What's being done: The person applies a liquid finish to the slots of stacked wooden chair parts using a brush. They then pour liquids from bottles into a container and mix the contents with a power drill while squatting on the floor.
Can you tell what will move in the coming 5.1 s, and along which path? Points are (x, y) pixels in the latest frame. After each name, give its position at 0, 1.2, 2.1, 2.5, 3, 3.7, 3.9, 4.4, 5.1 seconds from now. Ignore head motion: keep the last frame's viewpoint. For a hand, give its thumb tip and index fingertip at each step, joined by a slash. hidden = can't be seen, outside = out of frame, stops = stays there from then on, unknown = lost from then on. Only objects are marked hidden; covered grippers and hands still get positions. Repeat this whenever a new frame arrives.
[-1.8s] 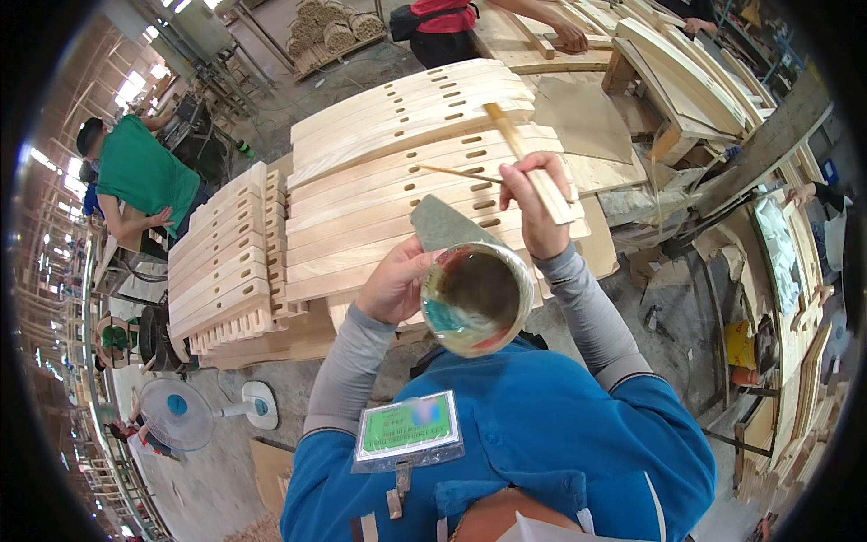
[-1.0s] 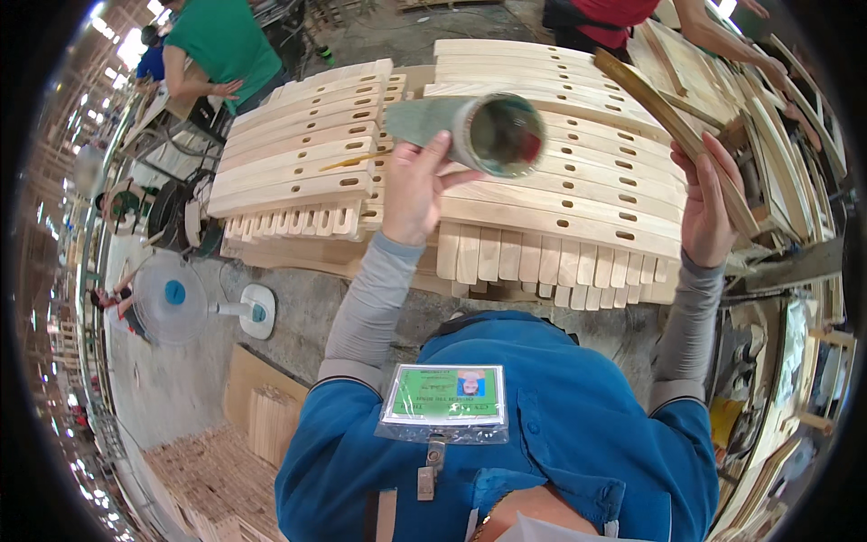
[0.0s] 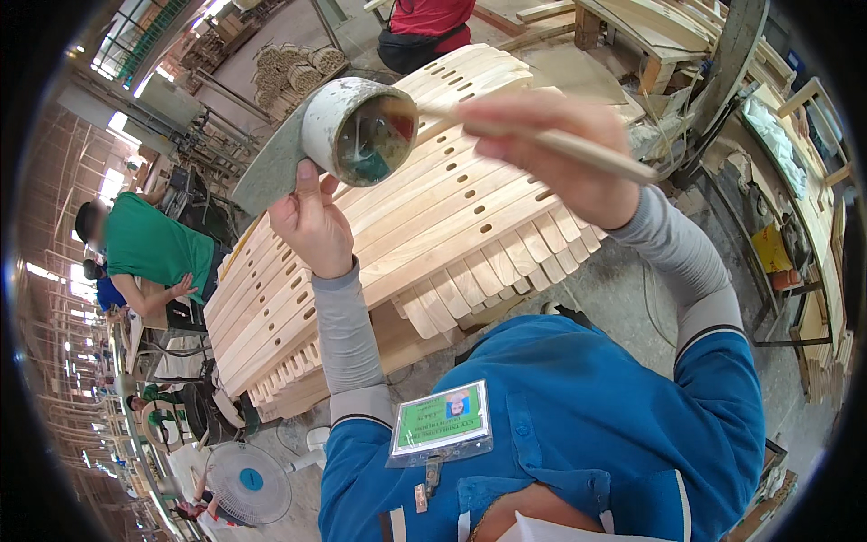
glue cup with flat handle: (352, 131) (367, 91) (414, 9) (384, 16) (391, 106) (370, 389) (399, 384) (387, 331) (387, 331)
flat wooden stirring stick: (539, 140) (539, 133) (570, 85) (513, 88) (500, 89) (478, 144) (461, 165) (433, 187) (460, 202)
thin applicator stick: (244, 238) (153, 106) (221, 75) (360, 148) (366, 200) (420, 426) (427, 449) (411, 413) (465, 166)
left hand: (302, 167)/(290, 147) (308, 63)/(304, 50) outside (395, 30)/(392, 38) (388, 130)/(383, 120) (383, 410)/(378, 400) (409, 405)/(408, 399) (411, 374)/(412, 369) (474, 206)/(490, 211)
right hand: (480, 167)/(462, 130) (556, 154)/(538, 137) (605, 100)/(591, 85) (567, 116)/(557, 109) (546, 100)/(537, 101) (529, 137)/(515, 139) (514, 152)/(500, 155) (483, 167)/(470, 172) (502, 229)/(478, 190)

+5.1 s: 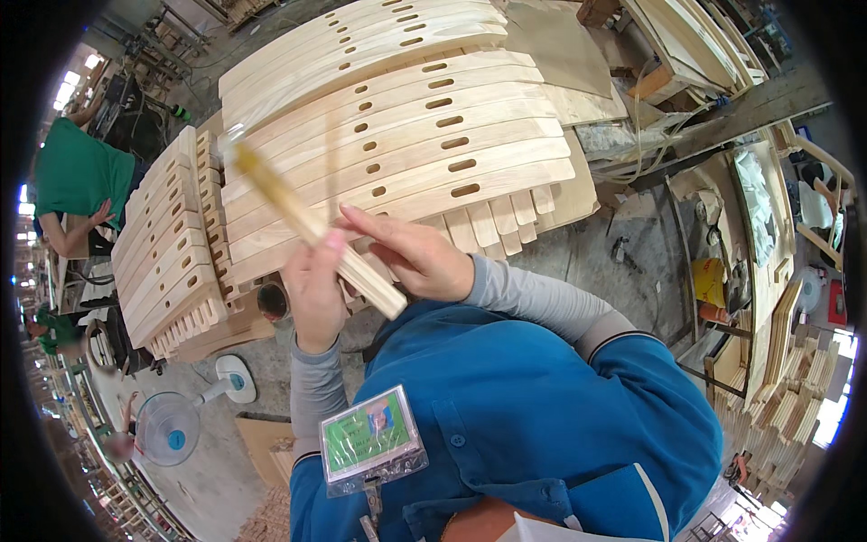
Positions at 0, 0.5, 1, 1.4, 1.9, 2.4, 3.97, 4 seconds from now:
flat wooden stirring stick: (314, 228) (362, 206) (375, 227) (329, 263) (315, 261) (300, 243) (306, 245) (308, 244)
thin applicator stick: (333, 169) (539, 133) (491, 178) (443, 232) (428, 190) (474, 98) (429, 85) (429, 84)
left hand: (331, 238)/(357, 241) (361, 267)/(343, 233) (371, 287)/(357, 256) (302, 294)/(339, 273) (283, 285)/(326, 274) (278, 260)/(309, 245) stops
right hand: (372, 265)/(342, 212) (536, 139)/(533, 118) (484, 200)/(502, 195) (439, 228)/(453, 227) (428, 197)/(441, 189) (459, 94)/(468, 98) (416, 94)/(430, 91) (416, 93)/(428, 90)

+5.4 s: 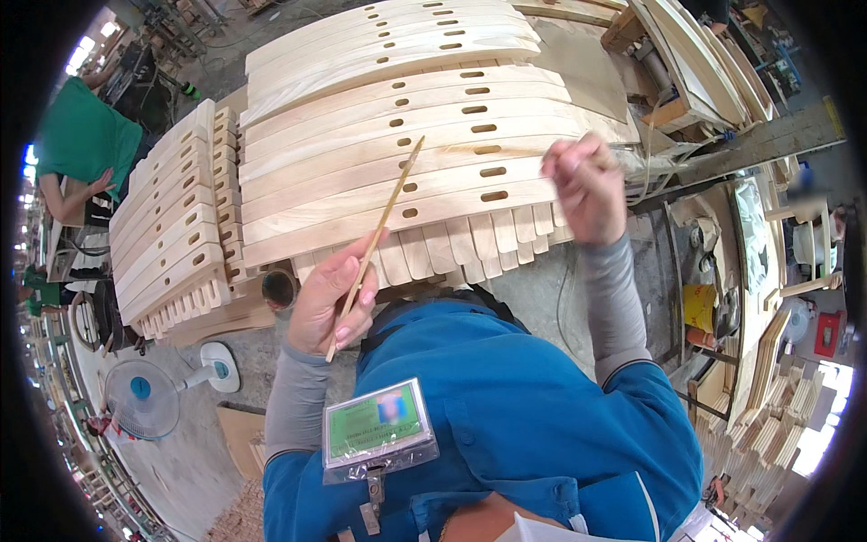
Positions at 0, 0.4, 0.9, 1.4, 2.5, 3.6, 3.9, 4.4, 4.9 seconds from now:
flat wooden stirring stick: (375, 244) (377, 247) (378, 247) (378, 241) (342, 202) (305, 222) (303, 222) (322, 216) (323, 198)
thin applicator stick: (522, 152) (522, 188) (520, 166) (512, 166) (527, 148) (505, 92) (513, 96) (510, 93) (531, 111)
left hand: (346, 256)/(383, 235) (351, 269)/(388, 238) (364, 287)/(362, 230) (363, 291)/(357, 236) (338, 266)/(332, 218) (316, 269)/(298, 231) (314, 274)/(297, 235) (330, 266)/(313, 225) (326, 250)/(309, 212)
right hand: (562, 164)/(570, 160) (529, 195)/(544, 191) (528, 195)/(545, 193) (524, 185)/(540, 184) (540, 159)/(546, 154) (483, 90)/(497, 93) (491, 93)/(505, 97) (490, 96)/(502, 100) (520, 104)/(525, 113)

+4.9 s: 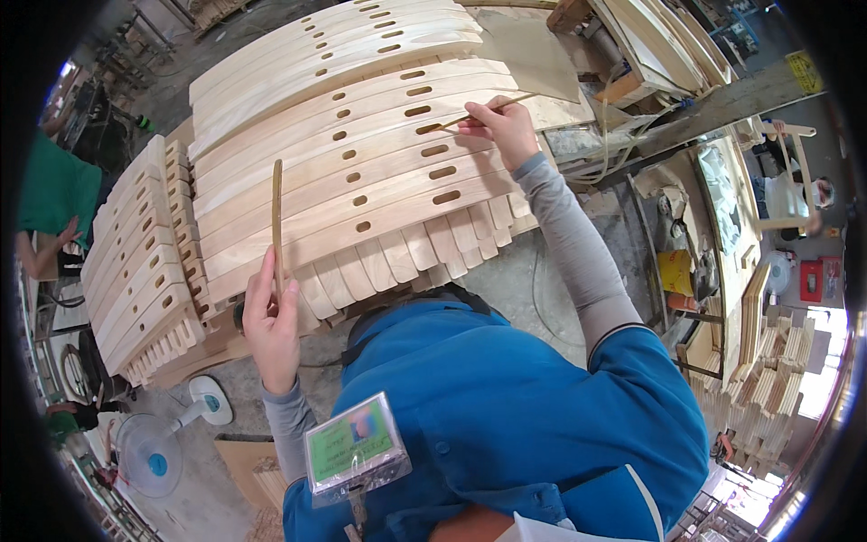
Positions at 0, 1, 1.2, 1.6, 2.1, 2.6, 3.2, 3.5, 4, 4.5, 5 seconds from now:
glue cup with flat handle: (240, 316) (240, 316) (240, 316) (240, 316) (240, 316) (240, 316) (240, 316) (242, 340) (253, 354) (572, 305) (694, 316)
flat wooden stirring stick: (278, 233) (192, 180) (215, 165) (230, 185) (225, 213) (252, 292) (263, 295) (263, 296) (327, 280) (704, 373) (714, 414)
thin applicator stick: (485, 111) (502, 124) (502, 124) (502, 124) (502, 124) (502, 124) (502, 124) (502, 124) hidden hidden hidden
left hand: (288, 286)/(266, 249) (205, 199)/(205, 207) (224, 195)/(222, 200) (238, 210)/(233, 218) (235, 241)/(238, 249) (275, 336)/(284, 291) (250, 382)/(255, 376) (254, 371)/(256, 365) (243, 377)/(250, 357) (543, 331)/(553, 319) (698, 317)/(697, 319)
right hand: (471, 106)/(477, 115) (512, 77)/(507, 84) (516, 79)/(510, 88) (522, 108)/(514, 109) (592, 129)/(591, 122) (340, 340)/(321, 314) (294, 340)/(290, 328) (288, 342)/(288, 329) (379, 347)/(371, 328) (685, 408)/(684, 395) (703, 429)/(701, 422)

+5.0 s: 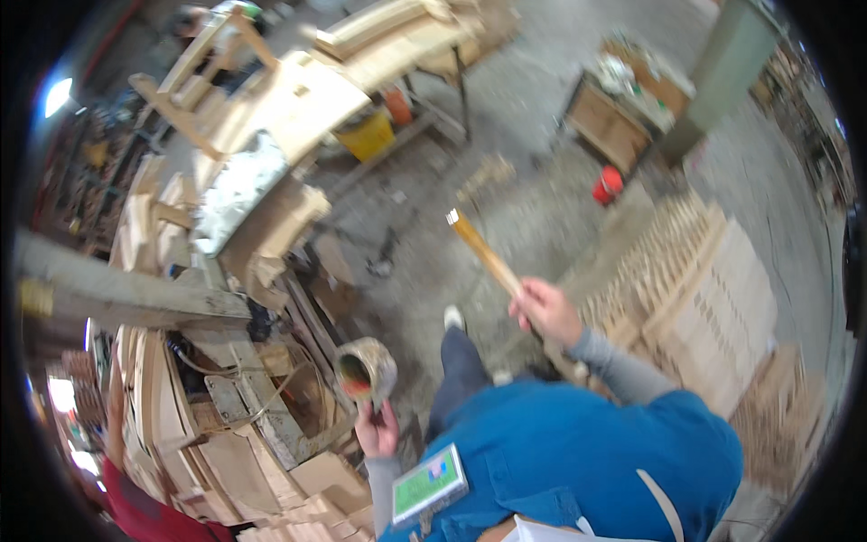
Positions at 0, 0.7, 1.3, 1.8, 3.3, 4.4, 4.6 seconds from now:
glue cup with flat handle: (366, 371) (429, 131) (532, 35) outside outside outside outside
flat wooden stirring stick: (490, 260) (544, 110) (603, 22) outside (678, 41) stops
left hand: (361, 402)/(364, 390) (413, 134)/(420, 129) (528, 30)/(536, 31) outside outside outside outside
right hand: (519, 293)/(509, 292) (552, 138)/(544, 141) (608, 39)/(603, 42) outside (674, 49)/(679, 52) (627, 23)/(627, 19) (629, 23)/(627, 17)

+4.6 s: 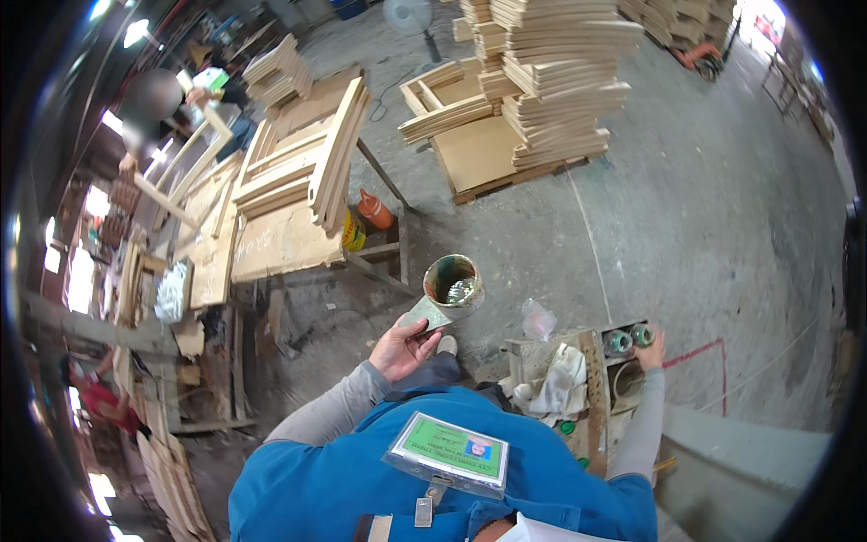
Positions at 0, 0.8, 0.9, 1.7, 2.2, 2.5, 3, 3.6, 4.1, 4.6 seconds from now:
glue cup with flat handle: (451, 286) (456, 299) (463, 301) (389, 244) (400, 189) (436, 181) (495, 193) (547, 201) (553, 201) (551, 196)
plastic bottle of yellow liquid: (642, 335) (778, 390) (748, 371) (576, 127) (556, 56) (611, 66) (711, 127) (761, 186) (760, 177) (736, 177)
left hand: (419, 323)/(423, 312) (422, 324)/(426, 311) (427, 318)/(431, 306) (360, 251)/(376, 222) (354, 205)/(369, 181) (378, 192)/(394, 167) (437, 189)/(458, 169) (491, 181)/(515, 167) (499, 173)/(522, 164) (497, 160)/(521, 157)
right hand: (627, 350)/(652, 324) (755, 420)/(797, 347) (708, 397)/(757, 339) (507, 111)/(394, 95) (467, 35)/(398, 30) (514, 20)/(465, 18) (619, 73)/(557, 49) (696, 129)/(643, 78) (686, 104)/(639, 75) (672, 94)/(635, 86)

